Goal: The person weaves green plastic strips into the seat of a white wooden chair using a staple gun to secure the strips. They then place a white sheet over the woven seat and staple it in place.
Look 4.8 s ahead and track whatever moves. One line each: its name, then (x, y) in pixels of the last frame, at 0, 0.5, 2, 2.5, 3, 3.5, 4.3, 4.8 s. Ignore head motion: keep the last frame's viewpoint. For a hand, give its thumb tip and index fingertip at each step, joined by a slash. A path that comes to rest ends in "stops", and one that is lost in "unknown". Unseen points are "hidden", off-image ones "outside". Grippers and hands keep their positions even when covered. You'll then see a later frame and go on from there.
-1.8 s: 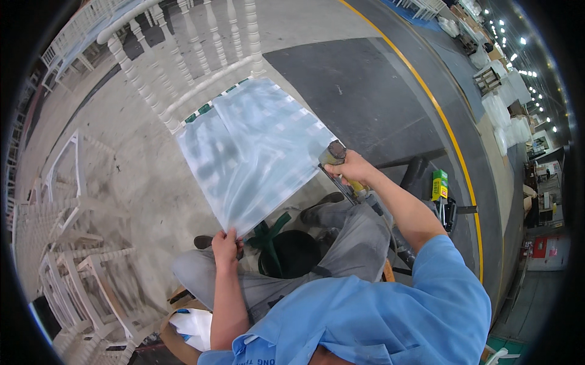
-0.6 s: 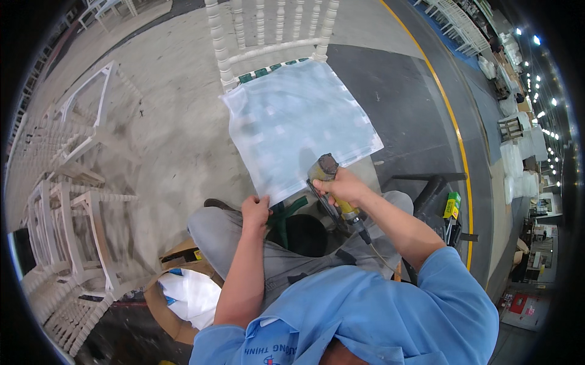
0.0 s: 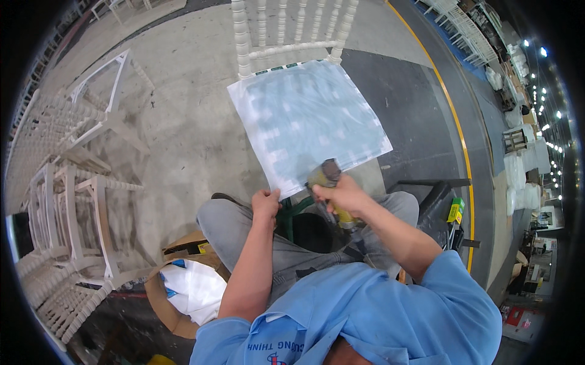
yellow pneumatic staple gun: (333, 189) (459, 221) (437, 237) stops
white wooden spindle-back chair: (289, 58) (290, 59) (239, 99) (231, 101) stops
left hand: (279, 188)/(275, 193) (260, 186)/(259, 187) (287, 168)/(294, 175) (241, 160)/(245, 173) (232, 156)/(236, 159) (233, 140)/(240, 138) (345, 184)/(348, 177) (342, 183)/(345, 180)
right hand: (313, 189)/(316, 188) (457, 206)/(454, 207) (354, 148)/(351, 154) (347, 174)/(349, 177) (349, 171)/(348, 174) (348, 166)/(347, 169) (344, 179)/(346, 177) (429, 214)/(431, 211)

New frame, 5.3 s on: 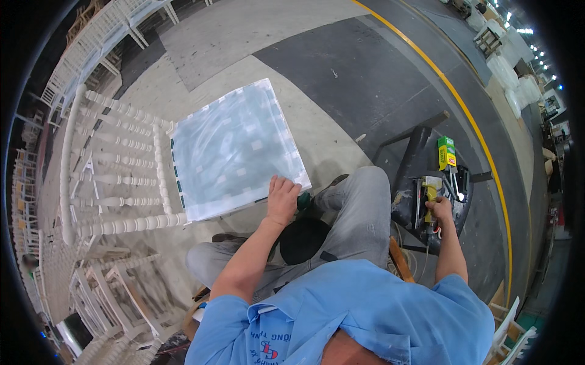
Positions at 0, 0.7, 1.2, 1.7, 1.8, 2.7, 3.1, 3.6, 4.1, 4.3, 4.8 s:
yellow pneumatic staple gun: (430, 198) (320, 169) (313, 171) (343, 167) (351, 174) (246, 176) (227, 212) (227, 217) (204, 195) (194, 201) (197, 209)
white fabric sheet: (237, 151) (234, 153) (233, 154) (232, 154) (235, 155) (216, 166) (214, 167) (213, 169) (210, 170) stops
white wooden spindle-back chair: (166, 172) (166, 172) (166, 172) (164, 174) (166, 175) (153, 156) stops
left hand: (294, 192)/(300, 186) (301, 204)/(306, 187) (294, 209)/(298, 194) (232, 191)/(236, 192) (235, 191)/(236, 193) (228, 206)/(232, 212) (234, 210)/(236, 214) (236, 210)/(237, 215) (205, 203)/(209, 210) stops
right hand: (425, 203)/(432, 198) (333, 184)/(322, 168) (325, 184)/(310, 167) (344, 177)/(343, 165) (352, 184)/(349, 171) (281, 178)/(245, 157) (253, 208)/(226, 207) (250, 207)/(227, 217) (229, 188)/(203, 192) (219, 197)/(196, 200) (220, 207)/(200, 211)

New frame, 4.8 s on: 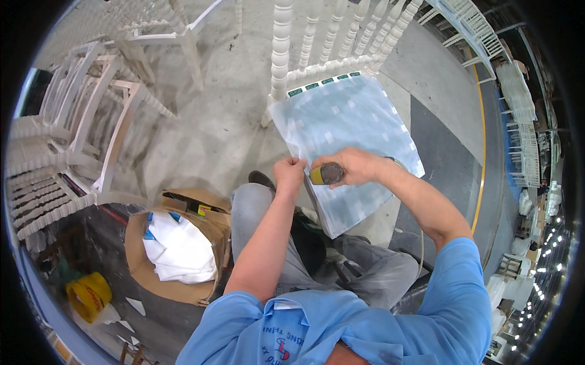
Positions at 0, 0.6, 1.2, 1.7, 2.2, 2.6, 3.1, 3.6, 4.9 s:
yellow pneumatic staple gun: (328, 173) (359, 136) (315, 144) (377, 126) (369, 120) (361, 114) (320, 122) (312, 127) (355, 125)
white fabric sheet: (346, 141) (347, 152) (344, 153) (344, 147) stops
left hand: (306, 160)/(303, 164) (295, 130)/(291, 136) (294, 133)/(292, 134) (293, 123)/(288, 127) (294, 117)/(290, 120) (286, 117)/(280, 123) (286, 117)/(284, 120) stops
right hand: (333, 190)/(312, 168) (362, 156)/(344, 127) (327, 158)/(305, 137) (381, 144)/(370, 115) unknown

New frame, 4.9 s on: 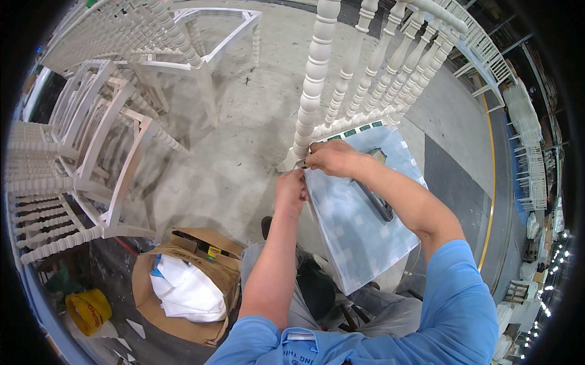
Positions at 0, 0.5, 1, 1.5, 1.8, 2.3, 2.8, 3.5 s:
yellow pneumatic staple gun: (375, 182) (375, 182) (372, 175) (328, 166) (339, 168) (490, 342) (407, 362) (400, 354)
white fabric sheet: (364, 203) (365, 205) (366, 204) (364, 206) (364, 206) (369, 200) (398, 225) (399, 228)
white wooden spindle-back chair: (349, 123) (349, 123) (349, 123) (349, 123) (351, 126) (357, 128) (421, 177) (428, 177)
left hand: (302, 168)/(304, 172) (300, 171)/(297, 172) (299, 170)/(295, 172) (302, 168)/(299, 171) (287, 163)/(296, 167) (301, 152)/(307, 151) (372, 229)/(362, 212) (362, 259)/(356, 236)
right hand: (317, 166)/(308, 165) (363, 152)/(365, 146) (365, 183)/(365, 162) (322, 182)/(315, 162) (332, 184)/(330, 159) (494, 327)/(496, 323) (422, 356)/(415, 352) outside

